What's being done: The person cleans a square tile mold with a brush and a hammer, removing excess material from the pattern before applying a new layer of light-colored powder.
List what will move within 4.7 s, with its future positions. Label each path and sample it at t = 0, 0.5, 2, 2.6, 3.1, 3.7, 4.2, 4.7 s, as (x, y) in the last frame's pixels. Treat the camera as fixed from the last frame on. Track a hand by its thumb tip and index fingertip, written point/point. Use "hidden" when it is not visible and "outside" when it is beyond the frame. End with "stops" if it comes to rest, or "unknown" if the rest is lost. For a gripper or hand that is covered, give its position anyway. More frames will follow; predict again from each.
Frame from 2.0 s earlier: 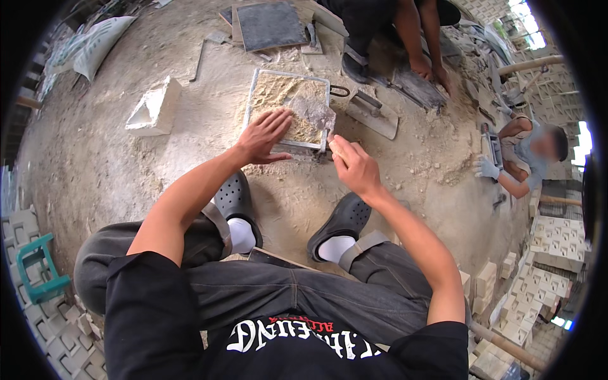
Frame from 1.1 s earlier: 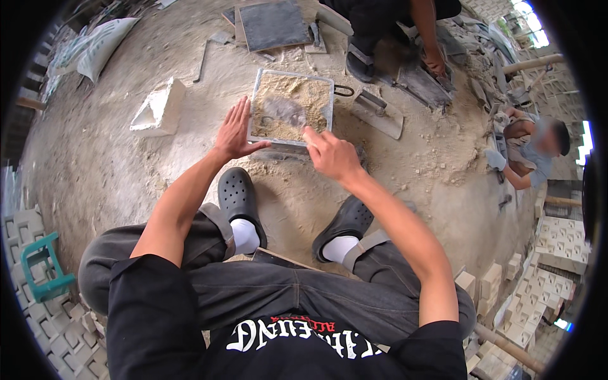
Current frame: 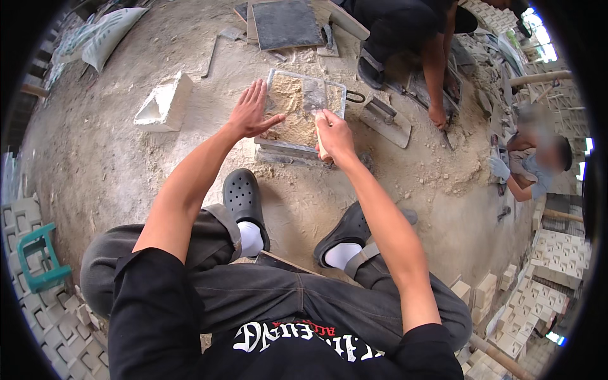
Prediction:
wooden-handled metal scraper: (317, 112) (348, 119) (376, 196) stops
rubber mallet with wooden handle: hidden (416, 251) (416, 251) (412, 253) (440, 161) (302, 79) (282, 53) (273, 62)
left hand: (284, 119)/(263, 83) (308, 112)/(298, 78) (321, 113)/(320, 86) (278, 114)/(273, 86) (296, 118)/(280, 89) (300, 117)/(272, 92) stops
right hand: (318, 118)/(323, 110) (353, 124)/(353, 117) (392, 225)/(398, 222) (405, 259)/(406, 262) (438, 180)/(437, 176) (320, 97)/(326, 106) (298, 75)/(304, 85) (294, 79)/(299, 85)

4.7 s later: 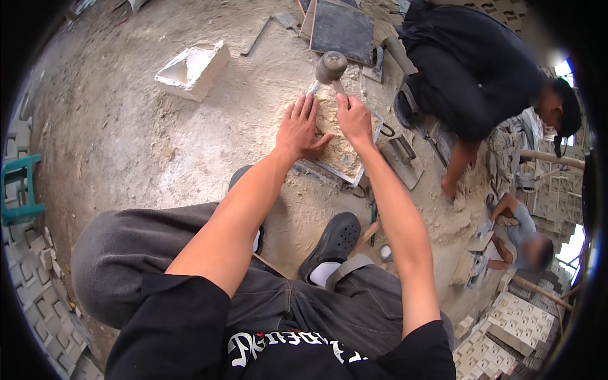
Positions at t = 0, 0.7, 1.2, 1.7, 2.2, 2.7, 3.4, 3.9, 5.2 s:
rubber mallet with wooden handle: (333, 74) (338, 74) (346, 70) (347, 77) (355, 89) (360, 95) (352, 99) (368, 104) (388, 143)
left hand: (333, 136)/(314, 99) (333, 135)/(313, 99) (332, 135)/(313, 98) (330, 134)/(311, 97) (332, 134)/(314, 98) (332, 135)/(314, 98) (330, 133)/(313, 97) (336, 135)/(323, 95) (341, 178)/(355, 147)
right hand: (341, 95)/(342, 101) (342, 94)/(341, 102) (347, 93)/(346, 97) (352, 97)/(352, 104) (357, 108)/(358, 114) (358, 116)/(358, 119) (355, 122)/(357, 127) (369, 122)/(369, 130) (381, 159)/(374, 165)

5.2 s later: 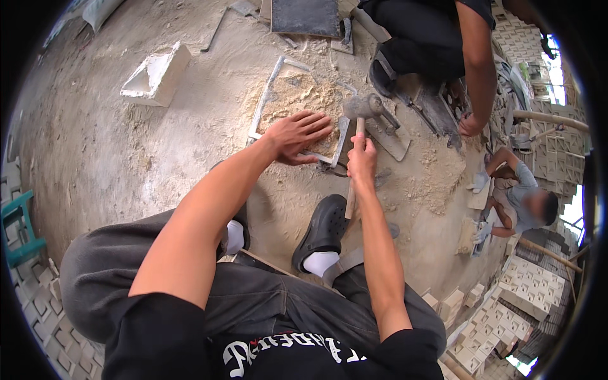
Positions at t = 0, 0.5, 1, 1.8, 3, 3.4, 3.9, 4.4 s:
rubber mallet with wooden handle: (362, 114) (340, 89) (318, 75) (371, 84) (311, 66) (322, 54) (296, 57) (305, 55)
left hand: (318, 158)/(328, 124) (311, 115)/(294, 75) (300, 114)/(279, 78) (333, 142)/(347, 109) (302, 114)/(288, 76) (297, 99)/(272, 61) (299, 102)/(264, 69) (299, 101)/(269, 69)
right hand: (359, 132)/(353, 140) (339, 112)/(340, 122) (324, 95)/(328, 104) (365, 106)/(355, 114) (313, 87)/(316, 98) (320, 79)/(322, 89) (304, 72)/(311, 80) (308, 77)/(313, 83)

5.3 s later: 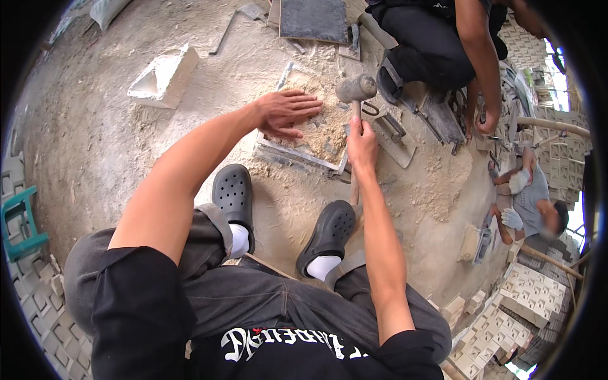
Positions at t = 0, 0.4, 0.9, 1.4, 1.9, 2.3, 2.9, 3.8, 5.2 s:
rubber mallet with wooden handle: (356, 97) (354, 97) (353, 100) (332, 90) (320, 59) (305, 62) (301, 68) (328, 61) (328, 85)
left hand: (302, 135)/(320, 107) (316, 106)/(309, 68) (322, 84)/(297, 55) (309, 72)/(292, 52) (275, 57)/(285, 63) (260, 56)/(284, 63) (253, 58)/(279, 64) (270, 67)/(276, 72) (259, 78)/(275, 80)
right hand: (355, 117)/(352, 126) (353, 118)/(350, 126) (353, 120)/(343, 128) (333, 108)/(333, 119) (322, 81)/(324, 90) (313, 78)/(316, 90) (311, 90)/(316, 98) (329, 85)/(333, 91) (323, 110)/(328, 118)

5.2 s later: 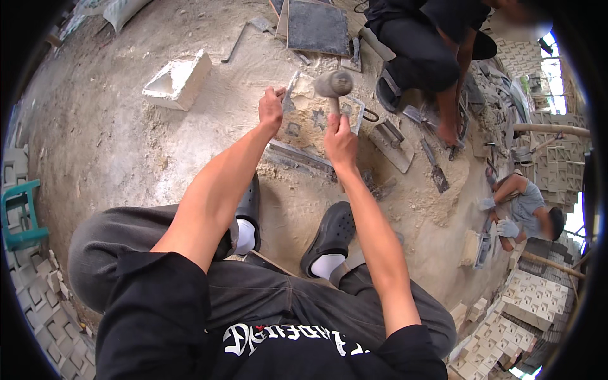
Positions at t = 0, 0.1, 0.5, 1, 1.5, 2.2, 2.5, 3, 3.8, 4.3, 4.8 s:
rubber mallet with wooden handle: (333, 92) (318, 92) (315, 95) (327, 89) (341, 87) (343, 98) (350, 96) (386, 101) (381, 113) (381, 112) (376, 110)
left hand: (270, 86)/(284, 89) (274, 87)/(284, 90) (273, 89)/(283, 92) (300, 123)/(284, 99) (322, 134)/(300, 102) unknown
right hand: (329, 114)/(333, 123) (325, 115)/(332, 121) (318, 120)/(323, 128) (325, 117)/(328, 122) (342, 106)/(347, 112) (348, 113)/(352, 119) (354, 110)/(357, 117) (386, 118)/(383, 129) (382, 128)/(373, 138) (382, 127)/(373, 138) (377, 126)/(368, 136)

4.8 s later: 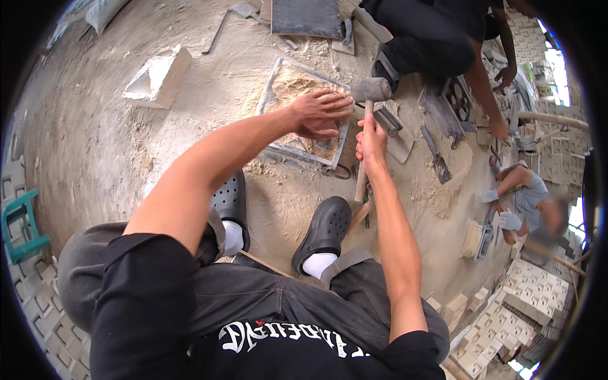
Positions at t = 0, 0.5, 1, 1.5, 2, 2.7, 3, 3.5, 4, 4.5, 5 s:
rubber mallet with wooden handle: (370, 98) (362, 100) (327, 75) (292, 65) (292, 63) (291, 61) (296, 63) (305, 69) (314, 79) (333, 66) (341, 92)
left hand: (338, 133)/(349, 109) (314, 100)/(312, 70) (300, 99)/(289, 62) (292, 95)/(266, 71) (272, 93)/(262, 80) (270, 91)/(265, 82) (274, 92)/(269, 82) (277, 93)/(272, 80) (281, 95)/(272, 73) (298, 119)/(308, 94) (310, 104)/(307, 77)
right hand: (371, 116)/(361, 127) (363, 115)/(354, 127) (327, 89)/(330, 103) (303, 74)/(311, 84) (301, 79)/(308, 87) (295, 87)/(304, 94) (304, 77)/(310, 85) (314, 79)/(322, 86) (321, 94)/(326, 103) (333, 89)/(338, 97) (344, 112)/(348, 125)

